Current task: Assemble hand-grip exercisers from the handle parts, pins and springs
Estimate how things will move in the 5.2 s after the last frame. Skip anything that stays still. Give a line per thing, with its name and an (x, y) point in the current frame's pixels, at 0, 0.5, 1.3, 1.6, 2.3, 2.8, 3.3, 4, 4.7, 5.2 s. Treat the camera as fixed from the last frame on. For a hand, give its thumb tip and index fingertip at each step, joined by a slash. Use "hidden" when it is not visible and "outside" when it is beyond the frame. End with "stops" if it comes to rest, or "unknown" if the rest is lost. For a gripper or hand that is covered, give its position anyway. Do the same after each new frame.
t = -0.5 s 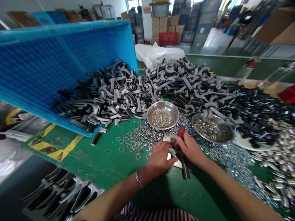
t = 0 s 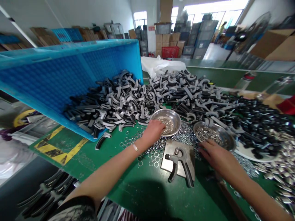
wooden-handled claw hammer: (228, 196) (228, 196) (228, 196) (228, 196) (228, 196) (219, 192) (214, 183) (207, 171) (209, 163) (210, 169)
left hand: (164, 132)/(164, 132) (158, 124)/(158, 125) (180, 158)/(178, 157) (179, 161)/(179, 159) (168, 149)/(172, 145) (157, 124)/(158, 125) (159, 121)/(159, 121) (173, 161)/(180, 157) (167, 145)/(167, 145) (179, 144)/(179, 146)
right hand: (196, 149)/(197, 149) (167, 128)/(167, 129) (197, 164)/(197, 167) (194, 162)/(194, 165) (182, 161)/(179, 160) (214, 190)/(208, 176) unknown

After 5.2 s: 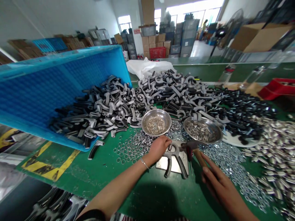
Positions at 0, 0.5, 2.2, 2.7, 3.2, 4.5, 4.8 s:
grey and black hand-grip exerciser: (174, 156) (175, 157) (106, 165) stops
wooden-handled claw hammer: (201, 161) hidden hidden (218, 188) stops
grey and black T-shaped handle part: hidden hidden (115, 130) (127, 126) (164, 163) (195, 164) (181, 179)
silver coil spring: hidden hidden hidden hidden hidden (221, 180) (195, 180)
left hand: (171, 141)/(172, 143) (171, 145)/(170, 146) (112, 142)/(114, 140) (126, 130)/(127, 126) (159, 161)/(162, 160) (198, 166)/(199, 165) (193, 182)/(188, 180)

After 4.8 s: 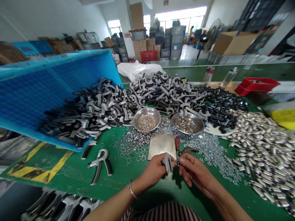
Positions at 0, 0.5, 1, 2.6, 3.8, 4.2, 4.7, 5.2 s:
grey and black T-shaped handle part: (166, 162) (162, 162) (159, 153) (151, 152) (158, 153) (157, 156) (155, 158) (153, 160)
silver coil spring: (178, 163) (181, 157) (174, 153) (148, 145) (154, 141) (153, 146) (152, 149) (151, 153)
black adjustment knob screw: hidden hidden hidden hidden (199, 144) (171, 157) (164, 156) (160, 164)
left hand: (177, 164)/(174, 164) (163, 167)/(165, 158) (161, 159)/(161, 148) (152, 145)/(154, 146) (159, 140)/(162, 146) (160, 147)/(161, 150) unknown
right hand: (181, 158)/(181, 164) (176, 159)/(178, 158) (170, 153)/(172, 152) (157, 154)/(157, 153) (200, 143)/(198, 139) (175, 163)/(168, 153) (165, 162)/(162, 155) (158, 169)/(159, 164)

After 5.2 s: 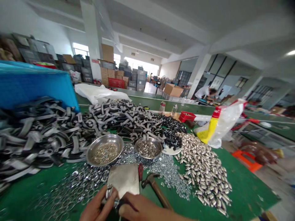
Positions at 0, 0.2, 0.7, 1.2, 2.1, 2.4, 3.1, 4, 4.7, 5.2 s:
wooden-handled claw hammer: (159, 193) (159, 193) (159, 193) (159, 193) (160, 190) (159, 191) (154, 186) (160, 180) (149, 173) (164, 189)
grey and black T-shaped handle part: (111, 203) (114, 206) (114, 201) (116, 205) (124, 182) (124, 182) (123, 179) (126, 181) stops
silver coil spring: (109, 192) (114, 196) (116, 193) (116, 198) hidden hidden (130, 171) (132, 173) (132, 179) (135, 175)
black adjustment knob screw: (121, 206) (125, 208) (125, 204) (124, 208) (126, 188) (126, 188) (127, 187) (129, 187) hidden hidden
left hand: (120, 192)/(118, 194) (118, 195)/(117, 201) (118, 196)/(121, 197) (118, 197)/(120, 199) (146, 149)/(147, 151) (150, 147)/(148, 148) (122, 179)/(124, 181) (126, 171)/(125, 174) (129, 183)/(122, 157) (106, 133)/(110, 133)
right hand: (116, 214)/(119, 206) (122, 205)/outside (118, 212)/outside (123, 201)/(122, 220) (164, 201)/(162, 198) (162, 201)/(161, 194) (149, 194)/(149, 198) (160, 192)/(158, 194) (146, 176)/(145, 168) unknown

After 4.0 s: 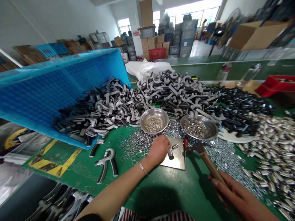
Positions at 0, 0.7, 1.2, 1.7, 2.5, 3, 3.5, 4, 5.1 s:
wooden-handled claw hammer: (211, 167) (196, 155) (216, 178) stops
grey and black T-shaped handle part: (169, 152) (169, 153) (169, 152) (170, 151) (175, 178) (175, 179) (177, 198) (170, 161) (168, 159)
silver coil spring: (175, 147) (176, 154) (178, 151) (181, 148) (172, 160) (176, 161) (180, 178) (175, 150) (175, 148)
grey and black hooked handle part: hidden hidden hidden (137, 99) (160, 169) (164, 168) (167, 184) (164, 149) (165, 152)
left hand: (170, 145)/(169, 147) (174, 157)/(167, 133) (150, 108)/(154, 108) (137, 104)/(137, 101) (160, 163)/(169, 167) (168, 169)/(175, 170) (174, 205)/(175, 183) (171, 159)/(166, 153) (190, 125)/(191, 127)
right hand: (211, 179)/(206, 178) (192, 157)/(191, 149) unknown

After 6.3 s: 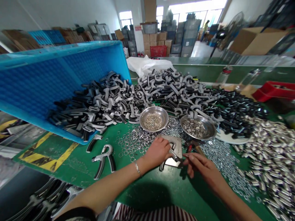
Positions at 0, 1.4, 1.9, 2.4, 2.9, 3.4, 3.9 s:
red-handled screwdriver: (189, 149) (189, 149) (189, 149) (189, 149) (189, 143) (176, 137) (174, 138)
wooden-handled claw hammer: (204, 157) (205, 159) (197, 159) (215, 170) (217, 175) stops
grey and black T-shaped handle part: (168, 158) (170, 163) (173, 164) (165, 158) (167, 158) (161, 156) (162, 155)
silver coil spring: (174, 147) (175, 150) (173, 149) (170, 147) (168, 146) (165, 144) (165, 144)
grey and black hooked handle part: (165, 145) (158, 150) (158, 150) (170, 151) (177, 159) (171, 156) (171, 156)
left hand: (173, 155)/(170, 150) (176, 152)/(175, 146) (176, 159)/(171, 143) (168, 156)/(165, 141) (169, 157)/(166, 147) (164, 156)/(162, 146) (164, 155)/(162, 147)
right hand: (190, 155)/(183, 156) (204, 165)/(208, 168) (194, 164)/(194, 168) (215, 169)/(213, 179) (189, 147)/(194, 150) (173, 138)/(173, 140) (170, 140)/(170, 142)

